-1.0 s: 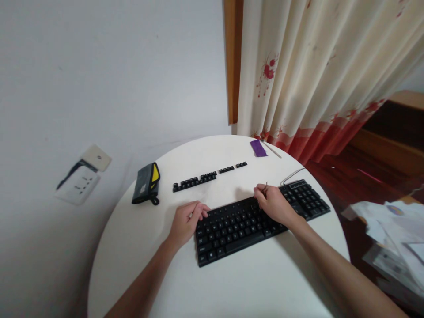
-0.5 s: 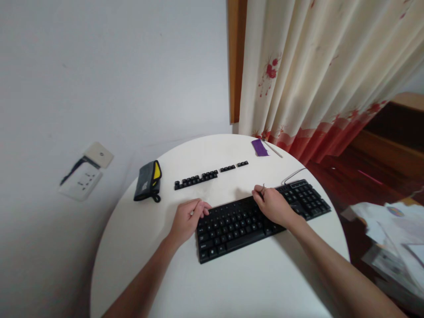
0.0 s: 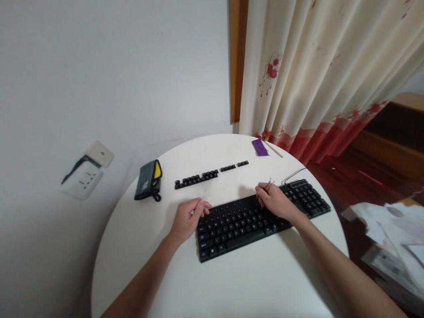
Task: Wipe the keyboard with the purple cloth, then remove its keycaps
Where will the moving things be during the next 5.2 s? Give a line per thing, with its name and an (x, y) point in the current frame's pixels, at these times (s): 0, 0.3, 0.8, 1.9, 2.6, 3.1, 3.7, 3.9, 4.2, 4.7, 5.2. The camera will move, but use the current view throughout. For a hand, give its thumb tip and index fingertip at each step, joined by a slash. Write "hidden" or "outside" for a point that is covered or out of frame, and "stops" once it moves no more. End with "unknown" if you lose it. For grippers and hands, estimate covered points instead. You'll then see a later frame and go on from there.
metal keycap puller: (267, 187) (270, 185) (243, 208) (241, 211) (234, 222) (232, 194) (228, 175) (227, 175) (225, 173) (223, 173) (247, 167)
black keycap: hidden (255, 199) (220, 210) (220, 214) (221, 217) (222, 194) (223, 179) (222, 177) stops
left hand: (205, 201)/(211, 209) (205, 201)/(211, 209) (218, 218)/(222, 203) (220, 219)/(221, 214) (220, 221)/(220, 215) (209, 205)/(213, 205) (204, 202)/(208, 209) stops
right hand: (256, 187)/(259, 198) (257, 183)/(260, 195) (237, 209)/(234, 211) (235, 208)/(233, 215) (224, 224)/(220, 217) (225, 198)/(225, 196) (225, 181)/(226, 178) (225, 179)/(227, 180) (224, 178)/(225, 178) (223, 177)/(224, 179) (244, 158)/(239, 165)

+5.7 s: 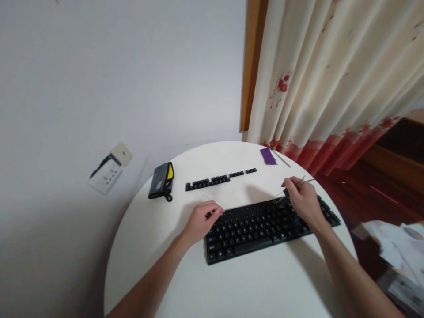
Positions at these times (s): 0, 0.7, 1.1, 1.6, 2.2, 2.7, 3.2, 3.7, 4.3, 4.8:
metal keycap puller: (291, 187) (282, 192) (272, 201) (282, 195) (283, 196) (278, 196) (252, 223) (251, 225) (253, 212) (244, 229)
black keycap: hidden hidden hidden hidden hidden (265, 202) (231, 222) (231, 222) (227, 214) (230, 223)
left hand: (222, 209)/(223, 217) (223, 209)/(224, 216) (222, 209)/(224, 217) (222, 209)/(224, 216) (223, 209)/(224, 217) (223, 209)/(226, 215) (230, 225)/(232, 205) (231, 227)/(233, 214) (228, 216)/(230, 213) (233, 231)/(230, 222)
right hand: (285, 179)/(282, 188) (271, 191)/(275, 202) (267, 198)/(271, 207) (271, 194)/(274, 204) (270, 195)/(273, 204) (270, 187)/(272, 199) (240, 222)/(237, 223) (239, 223)/(234, 224) (255, 208)/(250, 219) (237, 228)/(231, 222)

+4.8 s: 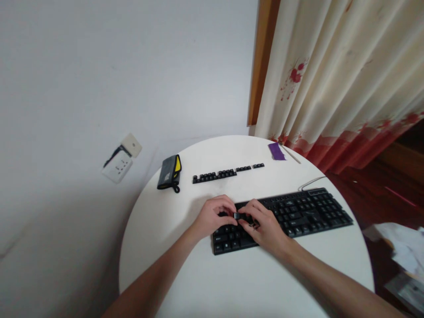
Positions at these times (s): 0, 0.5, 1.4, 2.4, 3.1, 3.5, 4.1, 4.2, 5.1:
metal keycap puller: (250, 223) (256, 184) (244, 171) (249, 167) (312, 183) (297, 189) (294, 189) (289, 191) (295, 190)
black keycap: (237, 216) (248, 182) (239, 174) stops
left hand: (239, 224)/(236, 215) (211, 187)/(218, 199) (209, 189)/(214, 203) (211, 189)/(215, 205) (216, 191)/(217, 207) stops
right hand: (242, 221)/(237, 215) (249, 186)/(249, 184) (242, 176)/(244, 176) (245, 168)/(247, 173) (303, 176)/(299, 188) (286, 185)/(293, 197) (282, 186)/(288, 198) (280, 188)/(285, 199) (283, 186)/(287, 199)

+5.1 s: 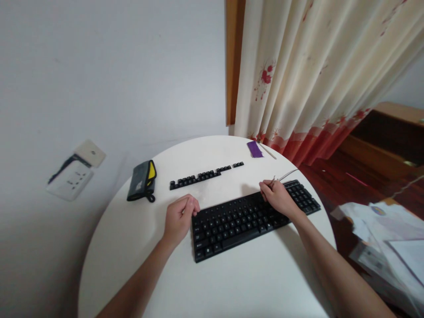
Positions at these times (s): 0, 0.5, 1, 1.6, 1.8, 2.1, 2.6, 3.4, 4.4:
metal keycap puller: (271, 185) (266, 191) (238, 216) (237, 217) (235, 220) (235, 217) (236, 218) (235, 213) (233, 226)
black keycap: hidden (251, 199) (215, 217) (216, 215) (216, 215) (215, 213) (215, 213) (215, 213) (217, 221)
left hand: (194, 198)/(197, 214) (198, 200)/(201, 214) (218, 222)/(223, 212) (219, 220)/(222, 212) (217, 216)/(221, 211) (215, 216)/(221, 210) (216, 217)/(220, 210) (216, 215)/(218, 210) (222, 228)/(218, 221)
right hand: (260, 183)/(264, 195) (259, 181)/(259, 193) (230, 217)/(225, 219) (228, 218)/(222, 217) (227, 221)/(219, 218) (228, 218)/(220, 215) (227, 219)/(220, 215) (239, 208)/(227, 215) (222, 227)/(216, 220)

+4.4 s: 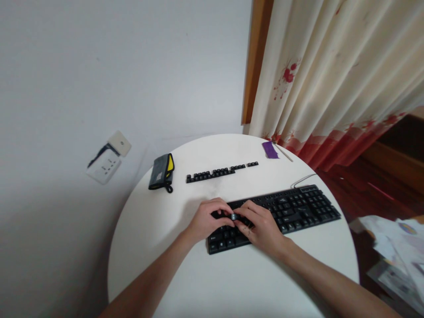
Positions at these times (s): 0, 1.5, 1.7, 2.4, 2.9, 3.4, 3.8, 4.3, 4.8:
metal keycap puller: (248, 223) (242, 169) (241, 169) (282, 152) (300, 191) (288, 198) (284, 199) (272, 180) (247, 172)
black keycap: (233, 216) (237, 171) stops
wide black keycap: hidden hidden hidden hidden hidden (284, 198) (282, 198) (266, 179) (244, 174)
left hand: (238, 224)/(233, 217) (220, 201)/(228, 204) stops
right hand: (237, 222)/(232, 215) (240, 173)/(241, 174) (240, 173)/(241, 174) (272, 154)/(271, 156) (294, 192)/(291, 192) (283, 201)/(279, 199) (285, 199)/(279, 200) (267, 180)/(264, 179) (246, 175)/(245, 173)

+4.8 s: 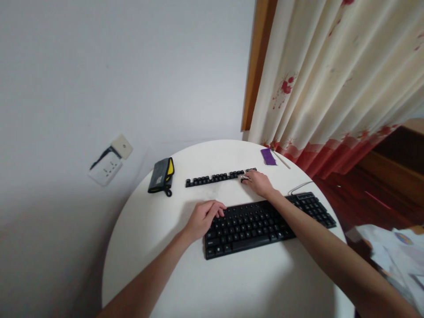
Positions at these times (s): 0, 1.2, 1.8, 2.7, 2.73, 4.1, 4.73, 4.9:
metal keycap puller: (245, 178) (246, 172) (249, 171) (247, 172) (247, 172) (344, 182) (310, 193) (301, 192)
right hand: (244, 181)/(244, 179) (244, 179)/(247, 178) (246, 178)/(248, 177) (246, 178)/(248, 178) (245, 178)/(248, 178) (343, 178)/(325, 184) (300, 189)/(295, 199) (293, 190)/(293, 202)

